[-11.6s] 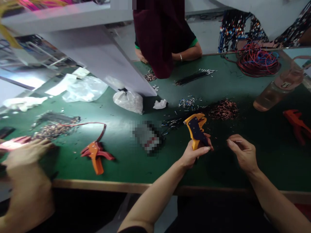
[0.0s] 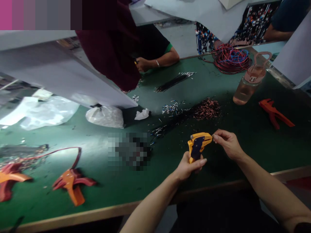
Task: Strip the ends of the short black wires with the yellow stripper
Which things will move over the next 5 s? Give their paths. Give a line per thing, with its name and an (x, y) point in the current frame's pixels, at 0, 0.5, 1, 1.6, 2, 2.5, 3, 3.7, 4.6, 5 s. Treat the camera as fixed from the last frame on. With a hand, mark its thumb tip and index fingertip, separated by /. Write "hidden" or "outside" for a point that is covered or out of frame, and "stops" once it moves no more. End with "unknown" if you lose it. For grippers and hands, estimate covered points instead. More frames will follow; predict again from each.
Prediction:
yellow and navy wire stripper: (197, 147) (192, 141) (198, 144) (197, 142) (198, 144) (197, 146) (167, 135) (170, 134) (177, 134) (172, 131)
short black wire: (214, 136) (212, 139) (207, 146) (204, 144) (204, 146) (205, 146) (206, 139) (188, 106) hidden hidden
left hand: (205, 161)/(199, 166) (201, 160)/(204, 147) (208, 163)/(208, 157) (207, 159)/(205, 157) (209, 159)/(203, 161) (209, 158)/(198, 165) (184, 141)/(183, 135) (185, 140)/(183, 134) (191, 156)/(193, 137) (187, 146)/(187, 129)
right hand: (212, 136)/(213, 141) (209, 140)/(211, 144) (207, 146)/(204, 149) (206, 145)/(200, 145) (205, 146)/(202, 147) (205, 147)/(203, 148) (207, 138)/(206, 142) (187, 107)/(186, 108) unknown

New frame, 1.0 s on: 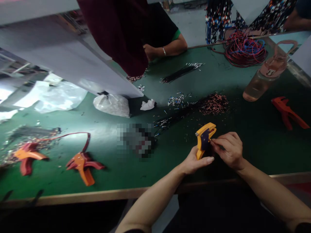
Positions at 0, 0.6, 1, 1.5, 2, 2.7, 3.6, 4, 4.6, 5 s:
yellow and navy wire stripper: (204, 139) (202, 137) (203, 139) (203, 141) (173, 127) (175, 127) (183, 127) (178, 124) (187, 126) (180, 124)
short black wire: (213, 142) (210, 140) (211, 141) (211, 142) (212, 135) (194, 99) hidden hidden hidden hidden
thin black wire with copper terminal: hidden hidden hidden hidden hidden hidden hidden (203, 127) (217, 135) (222, 132)
left hand: (214, 159)/(212, 153) (213, 155)/(209, 152) (215, 155)/(208, 156) (214, 154)/(203, 160) (190, 135)/(189, 129) (190, 134)/(188, 128) (197, 150)/(199, 132) (193, 140)/(193, 123) (200, 147)/(200, 128) (196, 142)/(194, 123)
right hand: (213, 141)/(209, 144) (212, 141)/(206, 140) (211, 141)/(208, 143) (211, 142)/(210, 143) (213, 133)/(212, 137) (193, 100)/(192, 101) unknown

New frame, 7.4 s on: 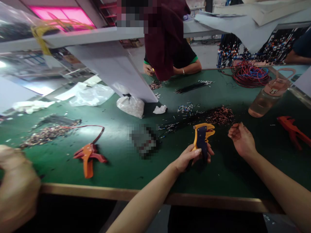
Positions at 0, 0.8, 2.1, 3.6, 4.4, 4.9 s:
yellow and navy wire stripper: (202, 138) (202, 140) (195, 134) (199, 139) stops
thin black wire with copper terminal: (245, 124) (245, 123) (250, 131) (251, 165) stops
left hand: (201, 152)/(210, 148) (208, 157)/(207, 152) (202, 149)/(207, 139) (209, 155)/(207, 149) (211, 155)/(206, 153) (206, 155)/(209, 149)
right hand: (240, 122)/(235, 127) (240, 122)/(235, 127) (233, 132)/(225, 136) (219, 147)/(213, 148) stops

